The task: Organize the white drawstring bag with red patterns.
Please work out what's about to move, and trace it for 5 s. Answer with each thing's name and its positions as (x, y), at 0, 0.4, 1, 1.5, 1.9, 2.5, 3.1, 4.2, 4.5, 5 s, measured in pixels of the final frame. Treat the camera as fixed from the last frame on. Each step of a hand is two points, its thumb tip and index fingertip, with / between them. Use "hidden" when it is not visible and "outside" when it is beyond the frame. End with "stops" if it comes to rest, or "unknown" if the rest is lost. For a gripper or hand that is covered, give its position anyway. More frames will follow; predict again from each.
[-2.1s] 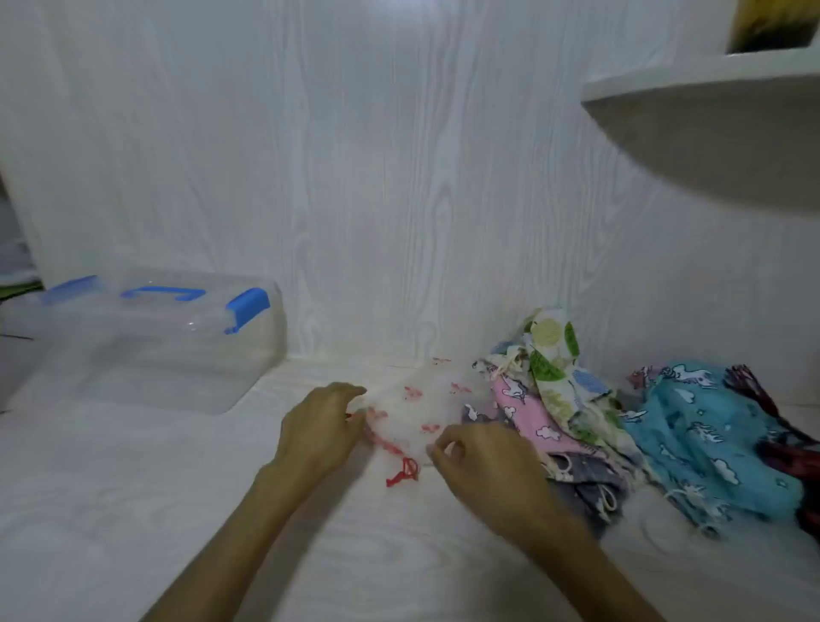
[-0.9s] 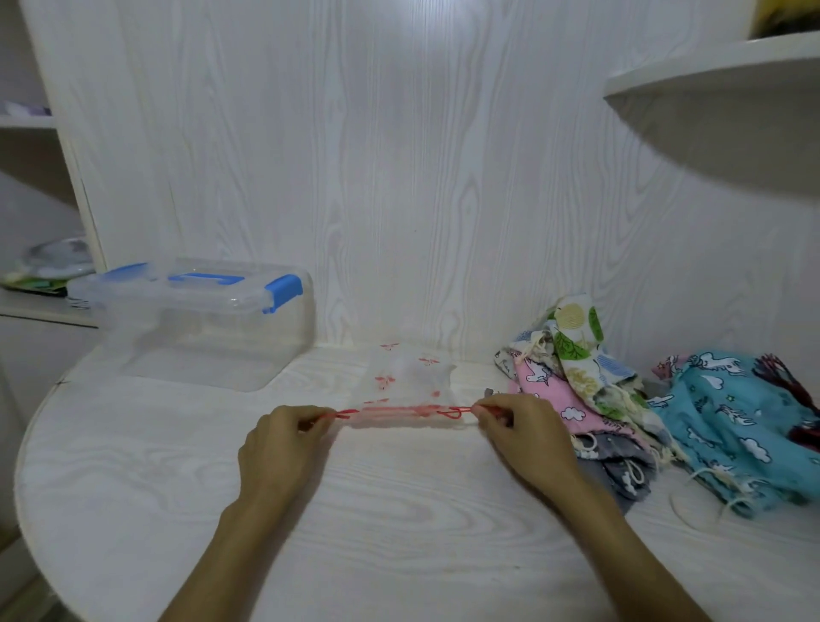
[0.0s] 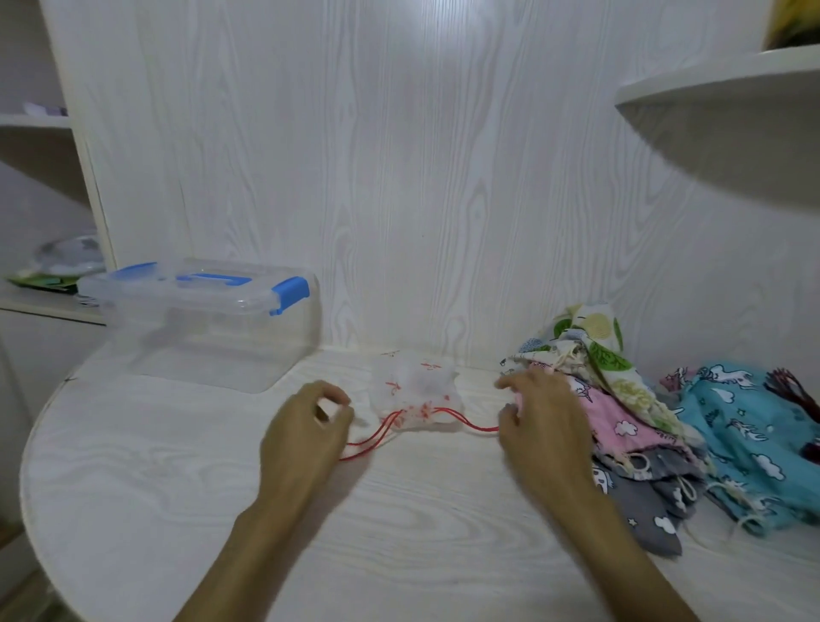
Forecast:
white drawstring bag with red patterns: (415, 392) (418, 401) (413, 407) (416, 405) (416, 404) (422, 442) (422, 429) (403, 385) (406, 391) (446, 413)
left hand: (349, 406)/(348, 402) (393, 423)/(391, 457) (372, 432)/(349, 446) (358, 401)/(373, 420) (363, 362)/(381, 361) (414, 382)/(435, 396) (480, 463)/(493, 488) (443, 403)/(452, 399) (454, 421)/(459, 403) (454, 401)/(454, 390)
right hand: (512, 408)/(502, 381) (446, 423)/(457, 437) (423, 426)/(431, 445) (409, 439)/(415, 449) (425, 432)/(407, 419) (435, 458)/(439, 488) (468, 376)/(494, 416) (465, 416)/(463, 425) (466, 430)/(446, 414) (465, 408)/(462, 406)

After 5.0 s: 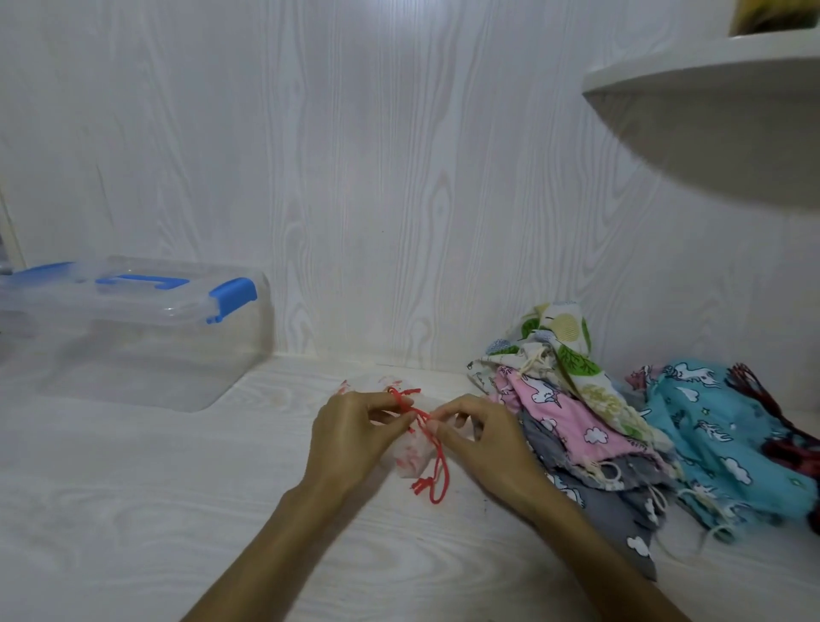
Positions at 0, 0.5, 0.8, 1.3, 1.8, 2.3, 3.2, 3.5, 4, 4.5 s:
white drawstring bag with red patterns: (407, 430) (399, 430) (408, 441) (394, 439) (408, 438) (403, 440) (411, 443) (411, 433) (416, 434) (430, 430)
left hand: (417, 414)/(416, 402) (417, 419)/(412, 408) (411, 419)/(414, 408) (415, 423)/(420, 416) (367, 399)/(367, 395) (354, 373)/(382, 382) (421, 445)/(424, 471) (416, 417)/(429, 452) (414, 433)/(416, 416) (424, 449)/(424, 428)
right hand: (429, 423)/(425, 421) (422, 426)/(407, 415) (441, 404)/(443, 406) (444, 412)/(425, 371) (446, 405)/(445, 403) (406, 460)/(405, 458) (423, 404)/(437, 444) (439, 396)/(417, 370) (430, 454)/(432, 448) (413, 441)/(403, 422)

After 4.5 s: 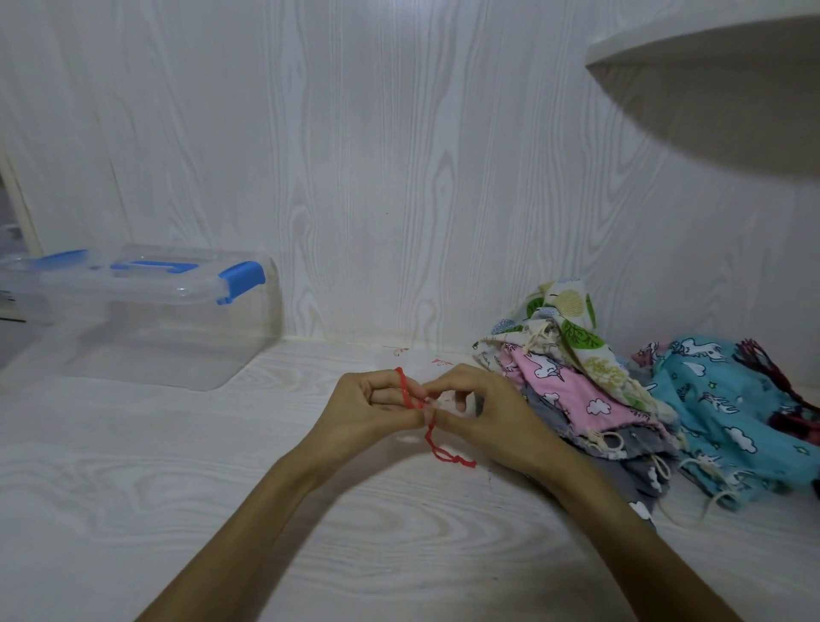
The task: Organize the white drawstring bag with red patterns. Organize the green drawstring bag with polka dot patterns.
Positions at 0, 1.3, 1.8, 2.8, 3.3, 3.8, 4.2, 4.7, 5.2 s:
white drawstring bag with red patterns: (427, 375) (428, 386) (429, 377) (312, 359) (289, 365) stops
green and blue dotted drawstring bag: (577, 340) (577, 340) (577, 340) (560, 319) (586, 317) (526, 318) (453, 284) (479, 292) (550, 233)
pink unicorn drawstring bag: (568, 390) (568, 390) (568, 390) (542, 378) (592, 400) (592, 400) (592, 400) (602, 398) (652, 389)
gray unicorn drawstring bag: (609, 472) (609, 472) (609, 472) (609, 472) (609, 472) (609, 472) (609, 472) (631, 468) (658, 467)
cream printed drawstring bag: (512, 339) (512, 339) (512, 339) (512, 339) (512, 339) (512, 339) (512, 339) (445, 419) (517, 388)
left hand: (429, 419)/(428, 399) (373, 382)/(381, 374) (393, 413)/(395, 367) (344, 383)/(341, 377) (571, 364)/(578, 311) (490, 282)/(496, 280) (445, 231)/(440, 220) (580, 430)/(547, 404) (505, 252)/(520, 323)
right hand: (418, 411)/(408, 393) (469, 389)/(474, 394) (428, 400)/(431, 382) (539, 390)/(550, 355) (584, 344)/(593, 350) (541, 348)/(537, 316) (507, 236)/(510, 253) (544, 231)/(532, 231) (587, 155)/(569, 155)

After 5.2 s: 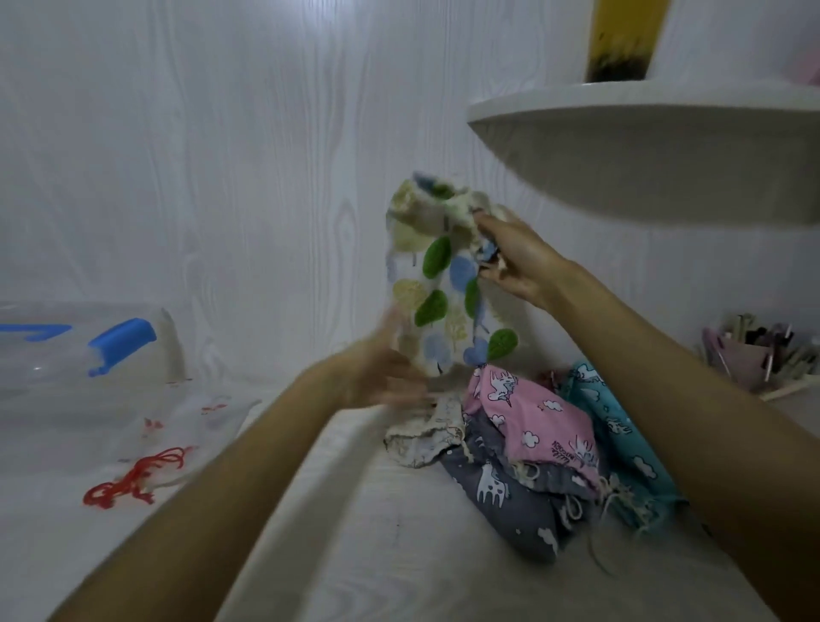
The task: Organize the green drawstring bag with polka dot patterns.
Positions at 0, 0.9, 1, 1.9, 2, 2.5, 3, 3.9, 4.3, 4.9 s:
green and blue dotted drawstring bag: (445, 282) (390, 467) (389, 470) (387, 454) (387, 454) (396, 446) (401, 447) (392, 445) (399, 407) (390, 411)
left hand: (402, 305)/(426, 368) (312, 538)/(312, 531) (332, 527)/(315, 525) (235, 569)/(212, 480) (288, 557)/(271, 473) (311, 468)/(301, 508) (250, 458)/(248, 478) (313, 451)/(314, 458) (316, 420)/(330, 441) (306, 427)/(315, 472)
right hand: (469, 213)/(454, 212) (422, 547)/(436, 568) (415, 553)/(421, 572) (519, 487)/(505, 447) (455, 490)/(450, 442) (421, 460)/(452, 476) (444, 447)/(469, 480) (326, 547)/(346, 492) (380, 445)/(380, 444) (348, 478)/(358, 479)

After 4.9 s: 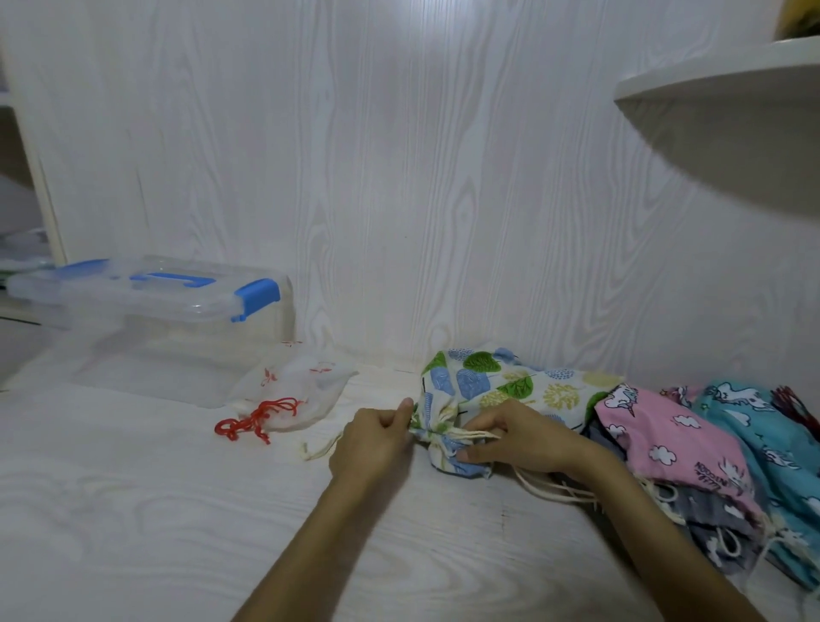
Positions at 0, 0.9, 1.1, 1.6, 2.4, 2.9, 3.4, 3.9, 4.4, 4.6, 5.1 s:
green and blue dotted drawstring bag: (500, 395) (513, 390) (517, 389) (522, 403) (497, 417) (501, 401) (514, 433) (505, 431) (501, 431) (496, 423) (511, 412)
left hand: (411, 397)/(417, 444) (413, 371)/(423, 372) (417, 370)/(423, 371) (458, 401)/(475, 381) (423, 377)/(435, 387) (431, 365)/(456, 378) (511, 465)/(490, 491) (496, 421)/(470, 480) (484, 404)/(480, 459) (449, 395)/(451, 452) (467, 412)/(471, 454)
right hand: (452, 455)/(460, 459) (408, 412)/(428, 380) (411, 392)/(425, 369) (435, 375)/(433, 371) (447, 414)/(451, 423) (450, 434)/(468, 453) (467, 338)/(504, 388) (484, 394)/(496, 424) (469, 377)/(486, 401) (528, 323)/(552, 352) (474, 453)/(475, 449)

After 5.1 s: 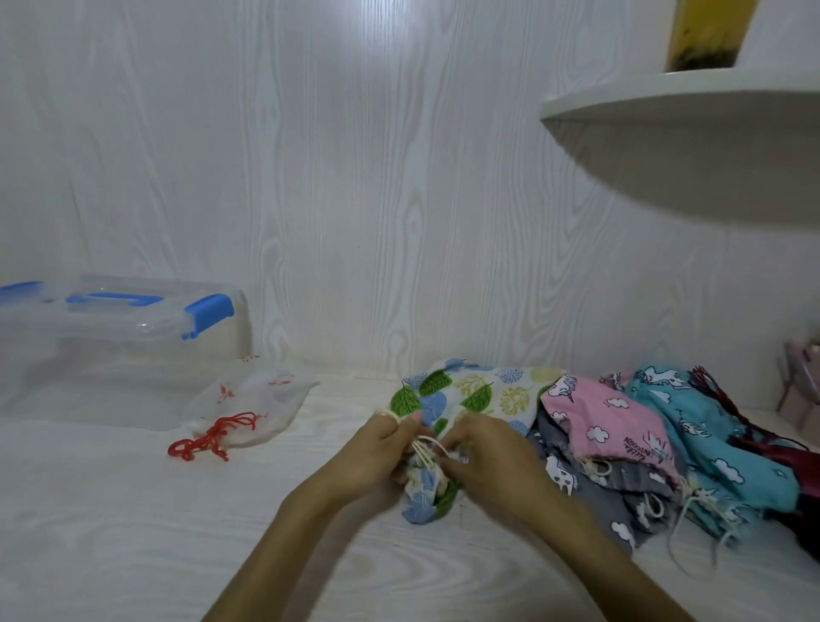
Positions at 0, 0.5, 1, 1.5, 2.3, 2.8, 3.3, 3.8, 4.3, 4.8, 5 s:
left hand: (422, 411)/(429, 451) (439, 419)/(459, 457) (441, 427)/(450, 425) (445, 464)/(450, 438) (449, 423)/(435, 416) (447, 434)/(456, 425) (438, 423)/(438, 412) (417, 383)/(415, 411) (420, 415)/(430, 426) (405, 390)/(428, 396) (392, 403)/(416, 406)
right hand: (431, 449)/(432, 446) (462, 451)/(458, 451) (469, 438)/(462, 446) (438, 460)/(439, 448) (441, 438)/(428, 428) (478, 428)/(486, 426) (515, 407)/(499, 380) (461, 409)/(462, 420) (457, 424)/(463, 438) (447, 419)/(450, 451) (448, 423)/(460, 461)

